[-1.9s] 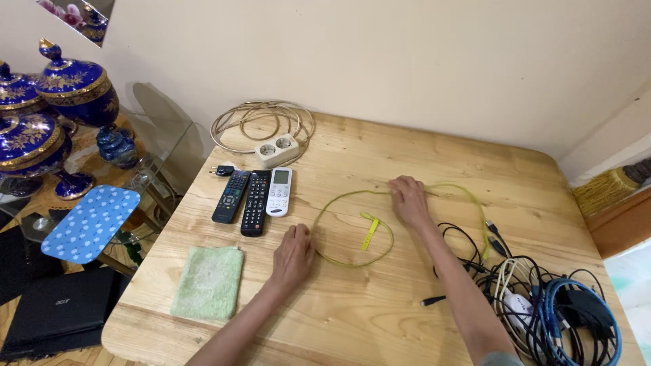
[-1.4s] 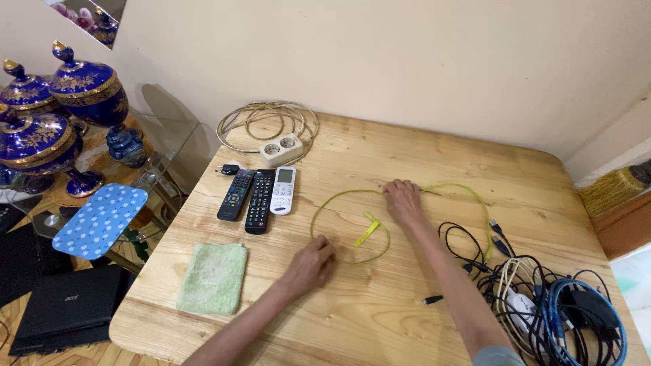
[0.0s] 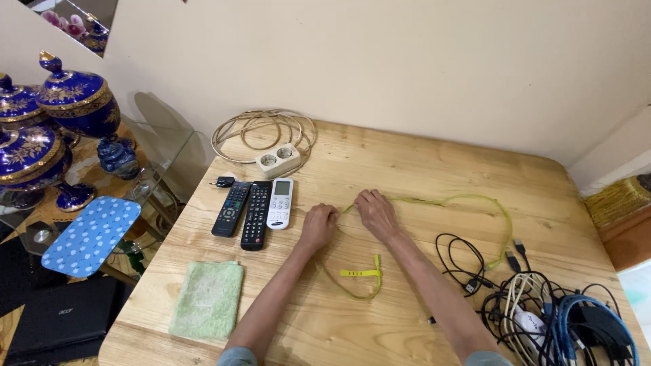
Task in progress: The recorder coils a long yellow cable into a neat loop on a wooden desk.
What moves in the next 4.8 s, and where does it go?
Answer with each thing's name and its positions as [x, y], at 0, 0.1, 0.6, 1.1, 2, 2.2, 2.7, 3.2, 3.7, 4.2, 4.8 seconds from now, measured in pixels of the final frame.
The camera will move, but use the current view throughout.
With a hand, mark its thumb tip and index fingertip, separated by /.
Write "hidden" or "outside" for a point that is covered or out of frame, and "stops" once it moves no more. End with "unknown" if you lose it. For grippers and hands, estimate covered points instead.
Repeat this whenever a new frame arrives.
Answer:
yellow cable with strap: [349, 207] [348, 208] [350, 202] [348, 203] [355, 197] [367, 191] [374, 200] [381, 204] [385, 202] [387, 208] [391, 204]
left hand: [334, 213]/[334, 214] [336, 215]/[335, 214] [330, 214]/[330, 213] [329, 215]/[329, 214] [332, 212]/[332, 210] [327, 210]/[327, 208] [340, 206]/[345, 196] [371, 208]/[371, 208] [365, 205]/[363, 203] [376, 212]/[375, 208] [369, 209]/[369, 207]
right hand: [355, 205]/[357, 204] [355, 206]/[357, 204] [368, 206]/[360, 189] [359, 200]/[358, 197] [370, 191]/[369, 190] [411, 187]/[405, 175] [394, 203]/[393, 201] [390, 201]/[392, 200] [402, 207]/[400, 199] [397, 207]/[400, 204] [412, 207]/[406, 191]

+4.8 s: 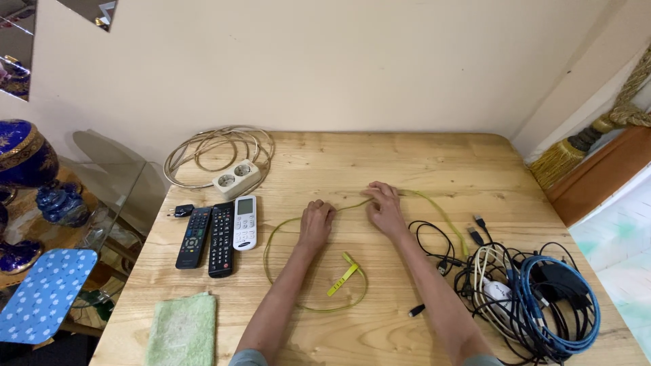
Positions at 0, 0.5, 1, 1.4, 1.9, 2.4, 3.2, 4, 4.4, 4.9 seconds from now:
yellow cable with strap: [353, 205] [351, 205] [353, 201] [362, 198] [362, 201] [328, 212] [336, 199] [323, 202] stops
left hand: [332, 214]/[333, 212] [335, 218]/[338, 216] [327, 211]/[328, 209] [327, 211]/[327, 210] [332, 213]/[333, 212] [346, 291]/[340, 281] [289, 265]/[288, 251] [309, 209]/[307, 208] stops
right hand: [373, 205]/[365, 191] [363, 201]/[364, 200] [372, 197]/[370, 193] [396, 190]/[391, 187] [396, 188]/[395, 188] [352, 208]/[347, 193] [369, 199]/[364, 186] [331, 200]/[332, 198] [333, 197]/[331, 196] [334, 197]/[335, 193]

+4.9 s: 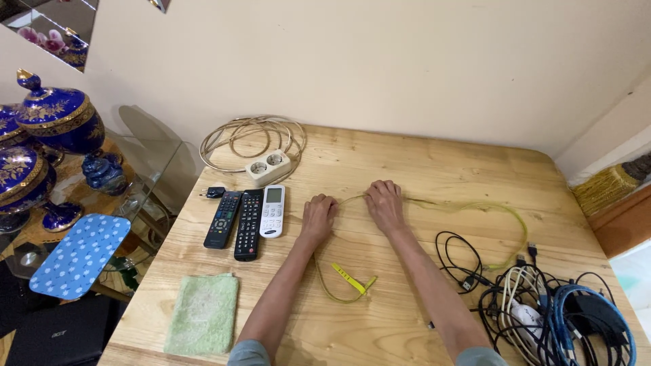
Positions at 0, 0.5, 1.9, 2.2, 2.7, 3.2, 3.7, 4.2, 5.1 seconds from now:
yellow cable with strap: [354, 197] [356, 197] [360, 193] [364, 192] [373, 200] [372, 199] [377, 200] [373, 194] [364, 210]
left hand: [336, 206]/[335, 204] [337, 209]/[335, 207] [339, 209]/[338, 209] [330, 205]/[330, 203] [311, 243]/[307, 242] [312, 255]/[310, 252] [313, 256]/[308, 253] [313, 260]/[311, 255] [315, 257]/[315, 237]
right hand: [366, 196]/[367, 193] [372, 200]/[368, 188] [375, 194]/[374, 191] [380, 196]/[381, 181] [383, 276]/[373, 263] [373, 345]/[374, 338] [351, 253]/[350, 252] [328, 218]/[338, 224] [397, 214]/[394, 214]

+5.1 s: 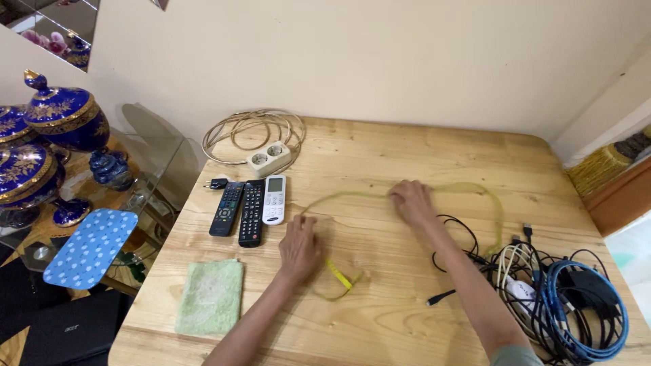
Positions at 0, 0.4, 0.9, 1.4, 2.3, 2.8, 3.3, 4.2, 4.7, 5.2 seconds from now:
yellow cable with strap: [361, 193] [368, 207] [368, 207] [370, 205] [377, 205] [383, 210] [383, 208] [385, 207] [390, 204] [396, 204]
left hand: [315, 239]/[315, 220] [340, 212]/[340, 207] [339, 216]/[342, 211] [343, 209]/[350, 200] [356, 205]/[355, 204] [366, 209]/[366, 207] [365, 210]/[364, 208] [360, 212]/[360, 210] [357, 209]/[356, 206] [380, 207]/[376, 203]
right hand: [393, 196]/[391, 197] [389, 211]/[388, 205] [389, 205]/[388, 206] [387, 207]/[388, 207] [389, 199]/[389, 199] [397, 214]/[397, 209] [399, 207]/[400, 205] [403, 207]/[409, 206] [418, 207]/[418, 206] [413, 203]/[412, 197]

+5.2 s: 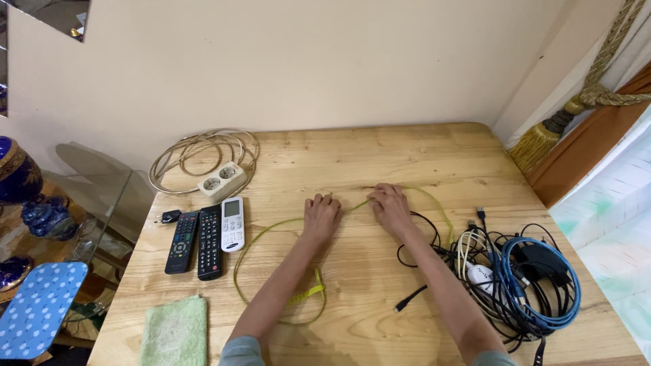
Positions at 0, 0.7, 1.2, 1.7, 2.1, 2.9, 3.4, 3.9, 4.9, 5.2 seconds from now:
yellow cable with strap: [356, 206] [351, 186] [334, 181] [324, 168] [293, 219] [341, 197] [343, 192] [323, 190] [318, 193] [316, 199]
left hand: [341, 211]/[336, 208] [308, 202]/[304, 203] [288, 201]/[287, 198] [278, 196]/[274, 187] [236, 286]/[229, 292] [272, 274]/[279, 263] [295, 251]/[297, 245] [284, 231]/[286, 220] [306, 197]/[307, 194] [307, 200]/[306, 200]
right hand: [372, 203]/[370, 197] [394, 190]/[391, 181] [375, 186]/[375, 183] [379, 193]/[377, 188] [353, 258]/[351, 257] [388, 224]/[389, 214] [388, 239]/[392, 238] [337, 195]/[331, 186] [330, 195]/[327, 190] [330, 199]/[323, 197]

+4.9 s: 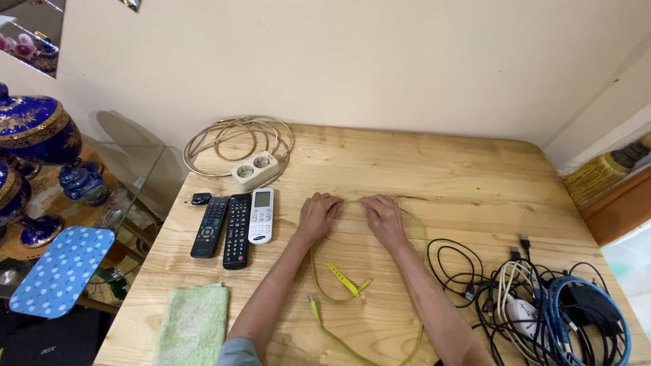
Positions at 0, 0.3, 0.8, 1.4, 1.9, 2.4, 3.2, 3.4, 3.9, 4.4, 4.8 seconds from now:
left hand: [339, 204]/[340, 201] [338, 207]/[338, 207] [336, 208]/[336, 208] [332, 206]/[333, 206] [335, 208]/[335, 208] [345, 210]/[345, 210] [348, 207]/[351, 211] [340, 204]/[340, 203] [329, 200]/[331, 202] [305, 213]/[313, 206] [302, 277]/[316, 262]
right hand: [364, 206]/[362, 200] [364, 210]/[357, 206] [363, 210]/[358, 203] [369, 207]/[367, 202] [373, 204]/[370, 200] [371, 208]/[366, 202] [372, 205]/[366, 195] [381, 204]/[380, 185] [367, 206]/[363, 201] [392, 200]/[388, 196] [405, 226]/[402, 217]

